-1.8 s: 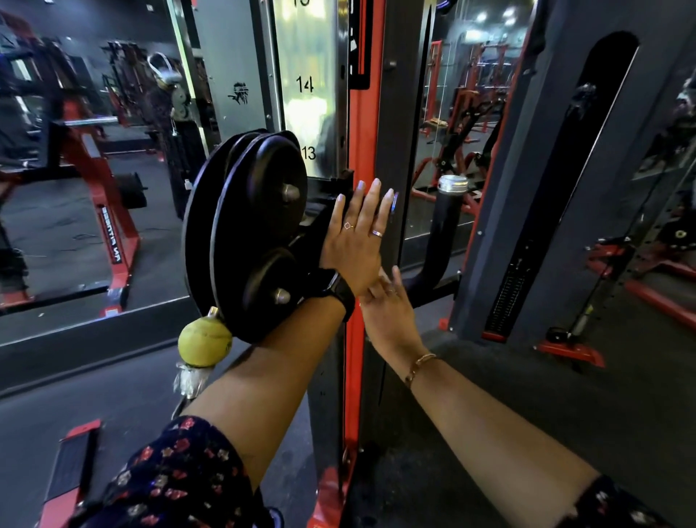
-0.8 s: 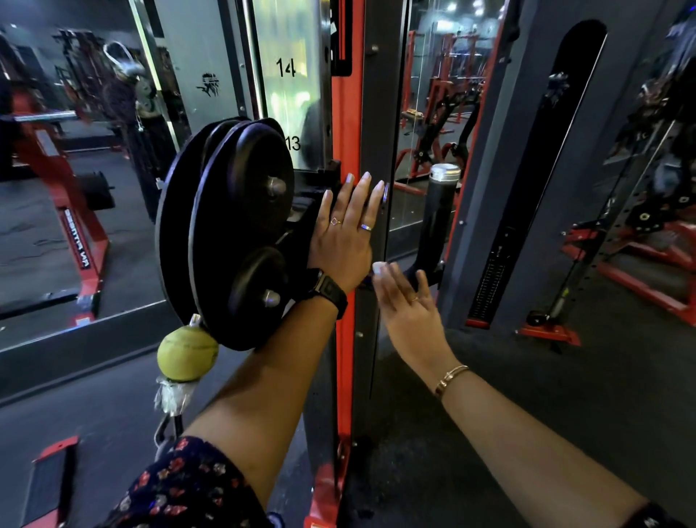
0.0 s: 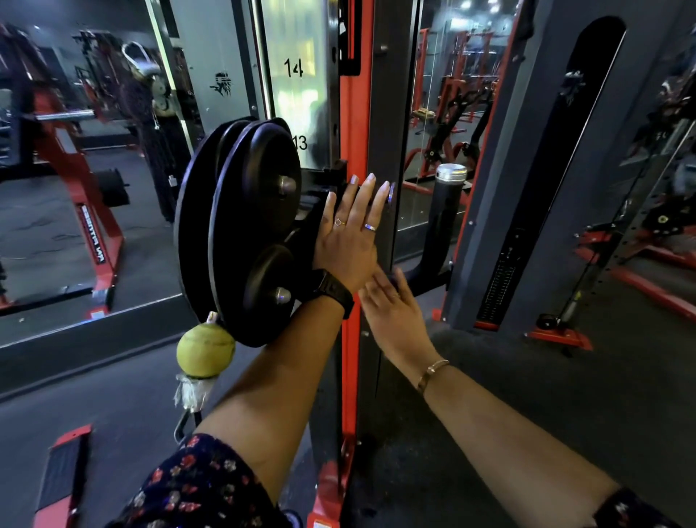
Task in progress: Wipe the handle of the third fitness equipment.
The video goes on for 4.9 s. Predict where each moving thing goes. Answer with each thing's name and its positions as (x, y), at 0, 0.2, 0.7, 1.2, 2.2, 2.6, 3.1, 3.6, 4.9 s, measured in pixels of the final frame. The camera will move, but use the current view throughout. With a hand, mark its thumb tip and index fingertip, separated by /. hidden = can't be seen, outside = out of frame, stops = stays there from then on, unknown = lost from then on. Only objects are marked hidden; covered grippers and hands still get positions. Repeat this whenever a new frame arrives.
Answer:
small white wipe: hidden hidden hidden (409, 253) (422, 222) (427, 198) (428, 210) (424, 214) (422, 212)
left hand: (361, 229)/(378, 181) (358, 230)/(377, 180) (354, 225)/(378, 181) (358, 232)/(376, 182) (402, 216)/(400, 165) (388, 217)/(395, 171) (387, 218)/(396, 172) (389, 219)/(398, 171) (389, 212)/(399, 174)
right hand: (380, 314)/(368, 277) (390, 302)/(393, 265) (408, 282)/(406, 257) (419, 280)/(406, 253) (449, 254)/(425, 227) (457, 233)/(433, 205) (462, 244)/(435, 216) stops

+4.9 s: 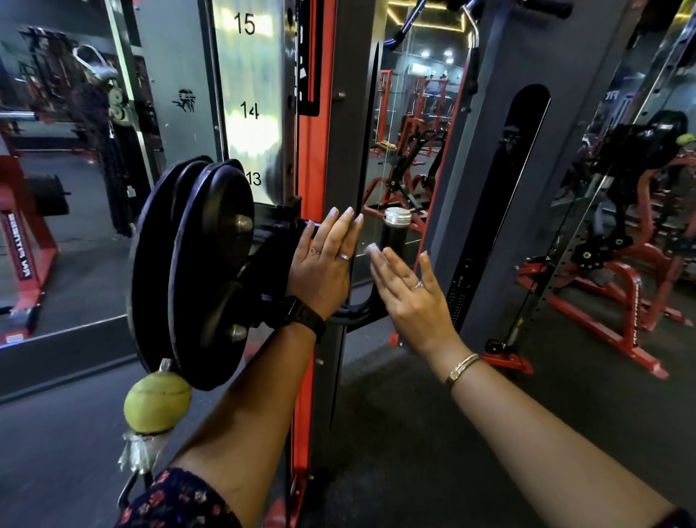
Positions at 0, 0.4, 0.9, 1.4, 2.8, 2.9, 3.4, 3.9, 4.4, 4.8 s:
small white wipe: (371, 249) (371, 241) (370, 230) (385, 220) (386, 202) (388, 218) (380, 213) (372, 208) (377, 203) (382, 209)
right hand: (402, 279)/(379, 252) (361, 332)/(345, 304) (403, 252)/(379, 229) (418, 251)/(395, 223) (385, 222)/(387, 199) (382, 216)/(385, 201) (379, 216)/(378, 205) (379, 237)/(372, 213) (388, 234)/(382, 207) (396, 240)/(387, 212)

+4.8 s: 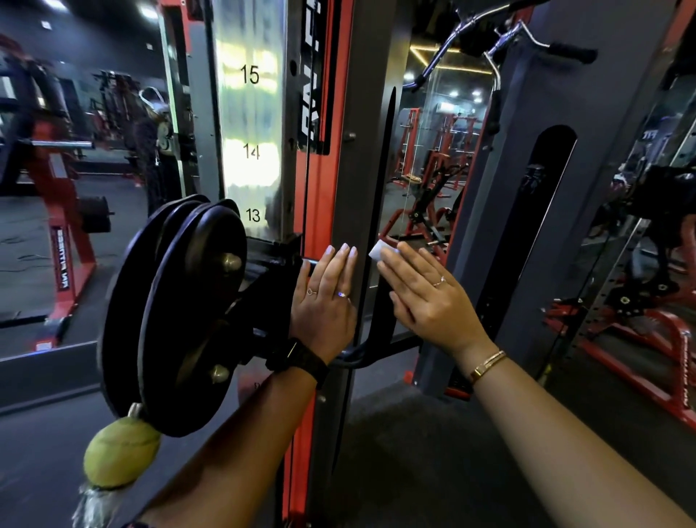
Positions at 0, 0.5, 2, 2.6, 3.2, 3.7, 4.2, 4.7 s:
small white wipe: (380, 250) (388, 244) (380, 258) (363, 295) (365, 278) (355, 301) (346, 322) (337, 342)
left hand: (340, 293)/(345, 247) (342, 290)/(345, 245) (337, 292)/(345, 244) (345, 283)/(345, 245) (336, 294)/(344, 252) (323, 355)/(316, 313) (303, 361)/(297, 315) (298, 361)/(295, 315)
right hand: (393, 283)/(384, 254) (390, 289)/(393, 250) (365, 260)/(371, 256) (385, 317)/(365, 298) (399, 293)/(373, 271) (347, 365)/(336, 332) (333, 374)/(337, 341) (369, 368)/(348, 340)

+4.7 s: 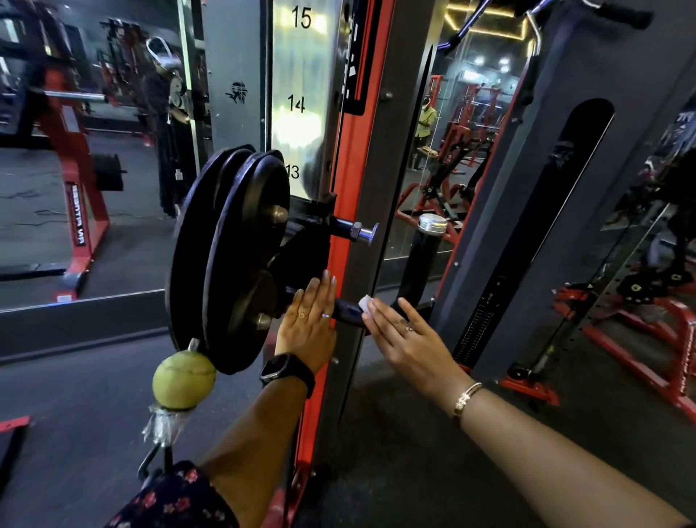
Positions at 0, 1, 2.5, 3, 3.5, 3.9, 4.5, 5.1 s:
small white wipe: (365, 304) (397, 285) (439, 246) (437, 258) (434, 256) (419, 280) (413, 271) (419, 276)
left hand: (323, 321)/(325, 276) (363, 336)/(365, 277) (422, 249)/(447, 206) (445, 255)/(444, 210) (390, 260)/(438, 213) (416, 269)/(434, 228) (433, 260)/(429, 230) (420, 270)/(426, 228)
right hand: (396, 329)/(376, 303) (426, 317)/(398, 290) (443, 245)/(437, 218) (432, 262)/(445, 222) (435, 267)/(431, 226) (425, 288)/(409, 254) (414, 284)/(402, 247) (420, 284)/(407, 242)

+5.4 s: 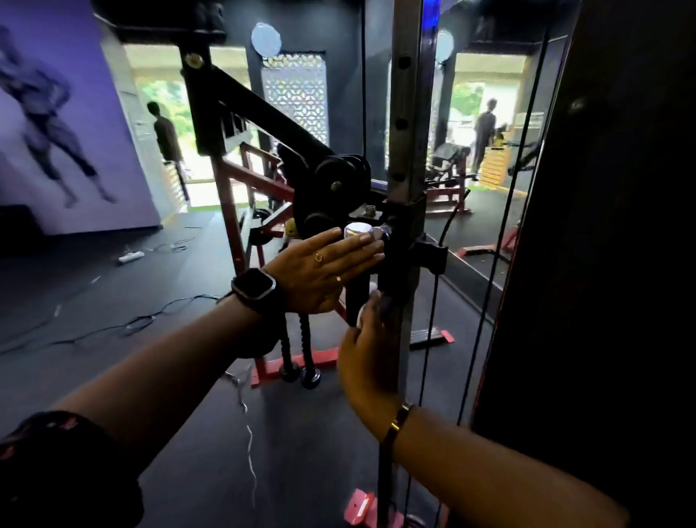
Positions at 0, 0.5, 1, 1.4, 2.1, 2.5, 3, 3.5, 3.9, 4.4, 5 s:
small white wipe: (362, 315) (365, 307) (367, 300) (369, 296) (379, 291) (384, 285) (382, 293) (376, 290) (365, 300) (371, 293) hidden
left hand: (341, 271)/(379, 244) (366, 290)/(383, 246) (370, 296)/(381, 250) (376, 296)/(377, 249) (363, 298)/(378, 253) (372, 298)/(387, 257) (370, 299)/(382, 257) (371, 304)/(381, 246) (377, 303)/(383, 248) stops
right hand: (354, 326)/(380, 285) (374, 326)/(359, 300) (371, 318)/(361, 297) (381, 327)/(367, 300) (403, 318)/(380, 286) (410, 319)/(385, 289) (408, 322)/(383, 301) (402, 313)/(378, 292) (393, 323)/(372, 300) (398, 322)/(376, 297) (385, 314)/(362, 300)

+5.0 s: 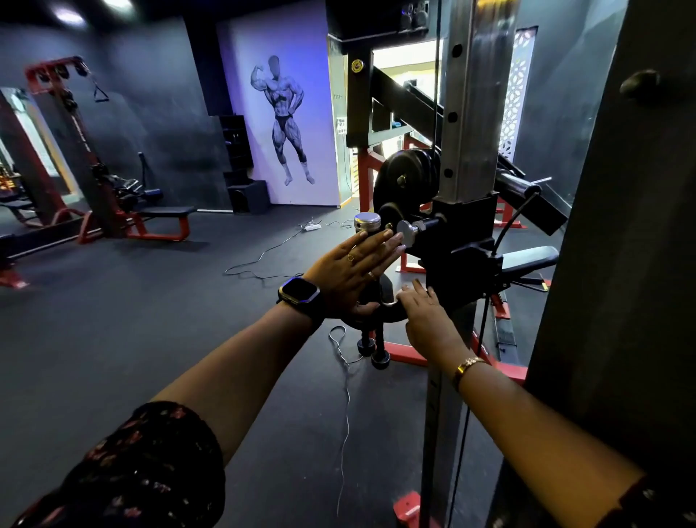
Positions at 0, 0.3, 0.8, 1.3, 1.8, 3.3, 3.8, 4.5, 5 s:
small white wipe: hidden hidden hidden (384, 258) (385, 241) (350, 287) (351, 266) (351, 291) (407, 289)
left hand: (383, 295)/(398, 240) (384, 282)/(396, 240) (373, 263)/(390, 225) (364, 263)/(387, 223) (339, 243)/(380, 210) (360, 239)/(382, 210) (364, 236)/(388, 211) (358, 253)/(390, 232) (370, 286)/(403, 263)
right hand: (415, 311)/(398, 292) (385, 295)/(374, 292) (381, 274)/(364, 273) (383, 261)/(379, 245) (374, 283)/(384, 243) (385, 301)/(354, 292) (382, 291)/(352, 275) (387, 316)/(356, 299) (433, 320)/(409, 281)

